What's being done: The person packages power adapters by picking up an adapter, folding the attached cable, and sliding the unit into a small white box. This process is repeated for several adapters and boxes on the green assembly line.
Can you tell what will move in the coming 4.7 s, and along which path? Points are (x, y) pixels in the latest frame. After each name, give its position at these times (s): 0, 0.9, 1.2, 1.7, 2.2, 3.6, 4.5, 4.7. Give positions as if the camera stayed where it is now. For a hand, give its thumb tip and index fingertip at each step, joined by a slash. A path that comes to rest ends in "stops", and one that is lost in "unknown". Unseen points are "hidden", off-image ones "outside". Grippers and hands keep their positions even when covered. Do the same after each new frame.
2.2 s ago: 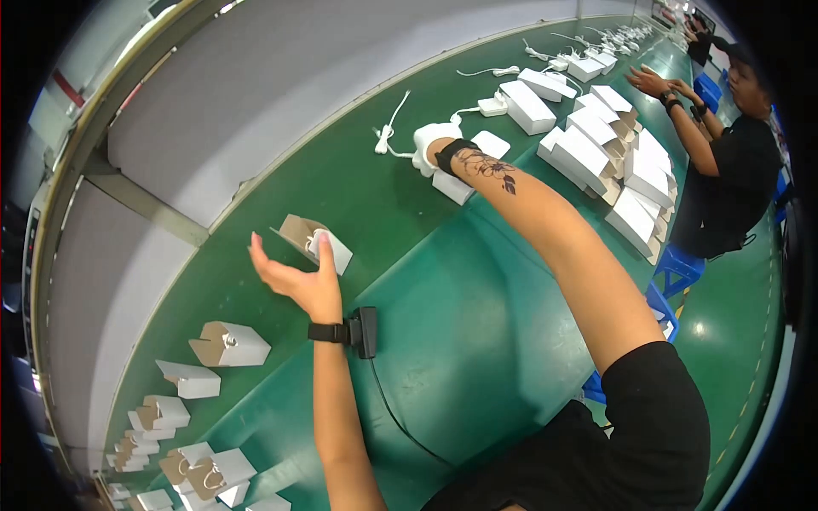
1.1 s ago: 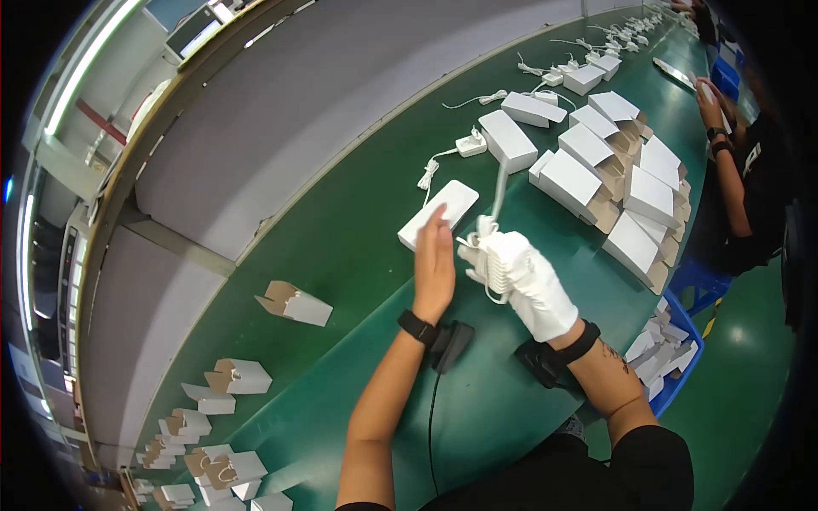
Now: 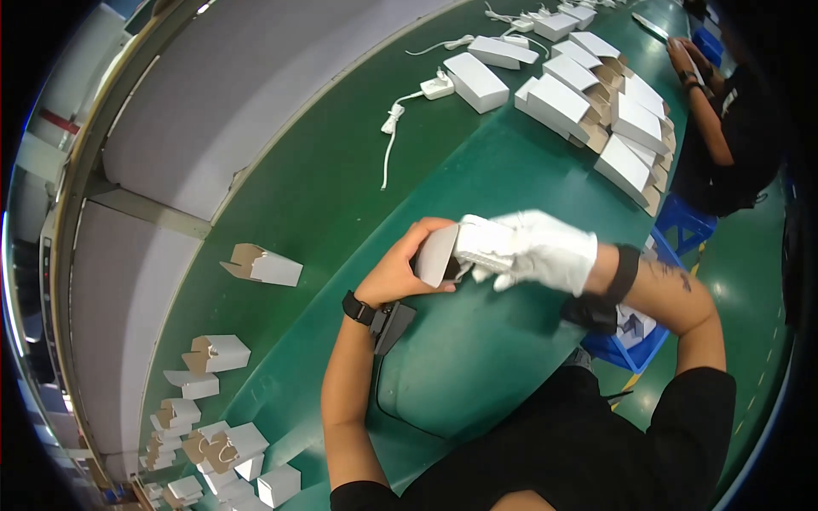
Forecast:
small white box: (437, 255) (309, 210) (296, 233) stops
small white box: (476, 82) (476, 82) (476, 82) (476, 82) (476, 82) (442, 182) (424, 198) (356, 182)
white power adapter with cable: (482, 243) (314, 200) hidden hidden hidden hidden hidden hidden
white power adapter with cable: (436, 87) (418, 95) (408, 107) (467, 142) (479, 199) (525, 196) (372, 175) (355, 174)
white power adapter with cable: hidden hidden (503, 53) (503, 53) (503, 53) (503, 53) (503, 53) (470, 70)
left hand: (453, 291)/(450, 222) (341, 211)/(305, 190) (292, 204)/(250, 201) (377, 177)/(418, 160) (427, 151)/(433, 134) (435, 207)/(442, 156) (440, 208)/(414, 170) (367, 172)/(339, 158)
right hand: (489, 219)/(466, 235) (417, 87)/(414, 74) (419, 103)/(426, 93) (460, 143)/(465, 118) (464, 204)/(479, 161) (535, 197)/(494, 207) (440, 172)/(445, 165) (467, 77)/(469, 72)

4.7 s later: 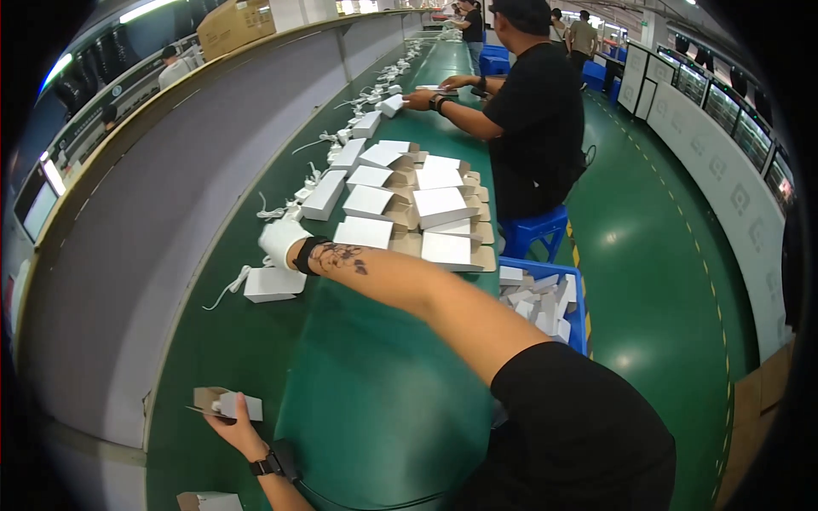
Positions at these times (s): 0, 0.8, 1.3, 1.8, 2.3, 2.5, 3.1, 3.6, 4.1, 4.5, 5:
small white box: (233, 406) (214, 425) stops
small white box: (274, 284) (274, 284) (274, 284) (274, 284) (273, 336) (288, 359) (347, 385) (318, 380) (196, 427) stops
white power adapter with cable: (270, 250) (253, 245) (340, 349) (325, 274) (353, 280) (337, 294) hidden hidden hidden hidden hidden
white power adapter with cable: (275, 248) (275, 248) (275, 248) (275, 248) (275, 248) (275, 248) (275, 248) (275, 248) (272, 269) (272, 277) (340, 358)
left hand: (236, 394)/(206, 389) (294, 403)/(292, 377) (277, 342)/(303, 326) (306, 305)/(303, 276) (277, 348)/(267, 317) (304, 377)/(283, 335) (379, 394)/(334, 355) (353, 385)/(309, 357) (214, 392)/(169, 403) (288, 378)/(255, 363) (231, 364)/(244, 356)
right hand: (274, 254)/(274, 247) (258, 248)/(254, 236) (360, 348)/(337, 320) (338, 336)/(327, 307) (390, 313)/(367, 358) (368, 324)/(345, 357) (358, 366)/(349, 360) (344, 367)/(334, 363) (272, 274)/(272, 257) (260, 276)/(261, 261) (344, 370)/(331, 353)

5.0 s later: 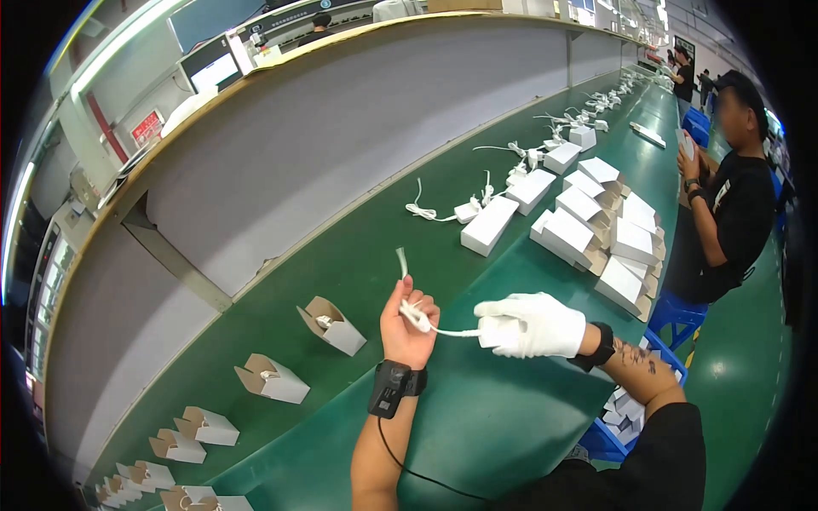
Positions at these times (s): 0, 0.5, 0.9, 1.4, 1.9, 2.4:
small white box: (489, 224) (489, 224) (489, 224) (489, 224) (443, 270) (474, 361)
white power adapter with cable: (498, 332) (520, 347) (579, 300) (523, 309) (589, 323) (539, 349)
left hand: (390, 283)/(409, 283) (405, 286)/(420, 279) (491, 287)/(505, 278) (506, 250)/(513, 237) (464, 297)/(446, 267) (481, 390)/(485, 329)
right hand: (496, 345)/(492, 323) (537, 353)/(509, 346) (597, 278)/(570, 275) (514, 324)/(516, 288) (604, 291)/(562, 321) (554, 330)/(511, 356)

